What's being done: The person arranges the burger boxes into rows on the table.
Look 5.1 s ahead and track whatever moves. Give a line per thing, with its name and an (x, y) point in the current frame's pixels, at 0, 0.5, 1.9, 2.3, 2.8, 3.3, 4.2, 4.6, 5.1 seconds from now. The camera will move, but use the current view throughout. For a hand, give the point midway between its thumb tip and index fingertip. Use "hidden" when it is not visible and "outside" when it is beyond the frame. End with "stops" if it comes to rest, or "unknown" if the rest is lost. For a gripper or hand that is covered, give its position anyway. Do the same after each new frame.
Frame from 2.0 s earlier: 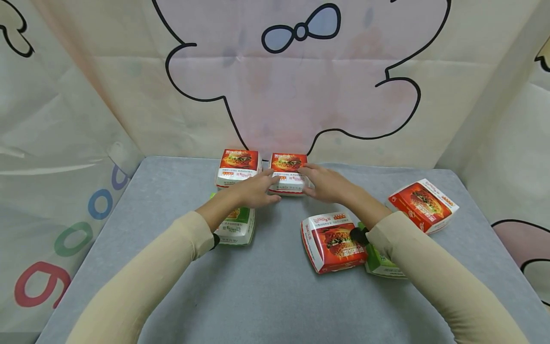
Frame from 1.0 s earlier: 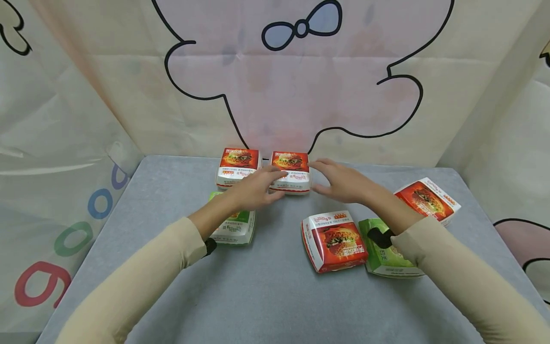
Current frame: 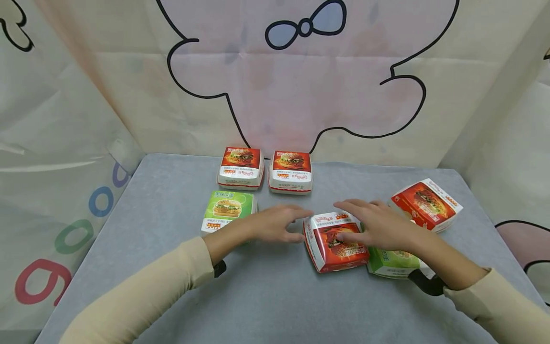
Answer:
red and white burger box: (335, 241) (334, 241) (313, 231) (310, 227) (308, 226) (306, 224) (305, 221) stops
left hand: (313, 227) (314, 227) (305, 221) (302, 219) (300, 217) (301, 214) (300, 219) (298, 216) (294, 211)
right hand: (339, 222) (336, 225) (314, 216) (320, 224) (321, 227) (321, 225) (318, 221) (317, 227) (320, 226)

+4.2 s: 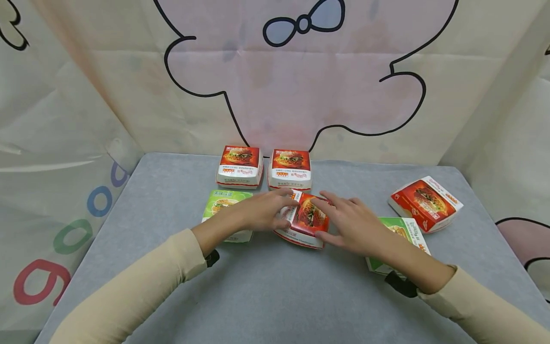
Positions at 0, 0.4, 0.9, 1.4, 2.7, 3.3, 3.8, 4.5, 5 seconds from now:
red and white burger box: (304, 220) (304, 218) (304, 218) (303, 219) (302, 216) (301, 219) (297, 220) (294, 219) (292, 218)

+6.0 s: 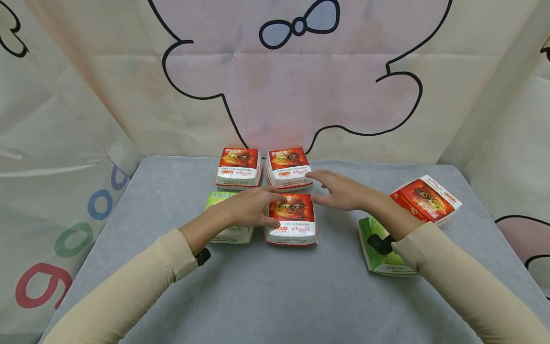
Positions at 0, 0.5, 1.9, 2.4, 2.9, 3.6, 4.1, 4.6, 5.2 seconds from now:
green and white burger box: (389, 247) (389, 247) (394, 244) (391, 242) (379, 236) (375, 232) stops
left hand: (287, 215) (288, 215) (362, 249) (366, 254) (372, 260) (368, 259) (366, 251) (372, 256) (369, 255)
right hand: (313, 186) (310, 189) (388, 219) (385, 220) (375, 216) (370, 213) (371, 211) (371, 209) (368, 206)

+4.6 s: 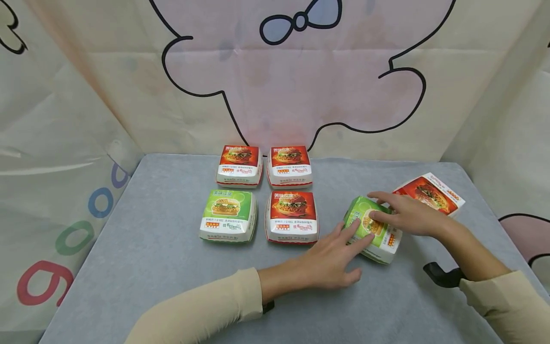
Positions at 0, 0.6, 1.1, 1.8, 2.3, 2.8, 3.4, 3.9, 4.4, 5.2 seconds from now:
green and white burger box: (373, 229) (373, 229) (371, 226) (368, 224) (363, 223) stops
left hand: (374, 255) (371, 254) (373, 251) (370, 248) (370, 243) (366, 243) (364, 242) (364, 241) (364, 240) (356, 194)
right hand: (373, 207) (370, 205) (373, 203) (376, 203) (373, 204) (372, 204) (370, 206) (370, 206) (394, 186) (454, 178)

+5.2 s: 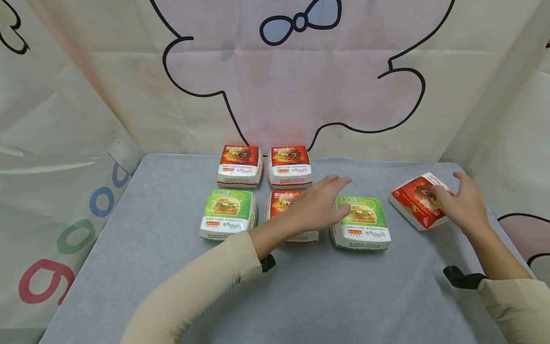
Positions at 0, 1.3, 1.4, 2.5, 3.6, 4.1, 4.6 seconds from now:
red and white burger box: (423, 202) (405, 191) (400, 189) (373, 178) (358, 174) stops
left hand: (356, 194) (349, 173) (349, 172) (356, 178) (352, 181) stops
right hand: (453, 178) (420, 177) (415, 176) (387, 164) (366, 162) stops

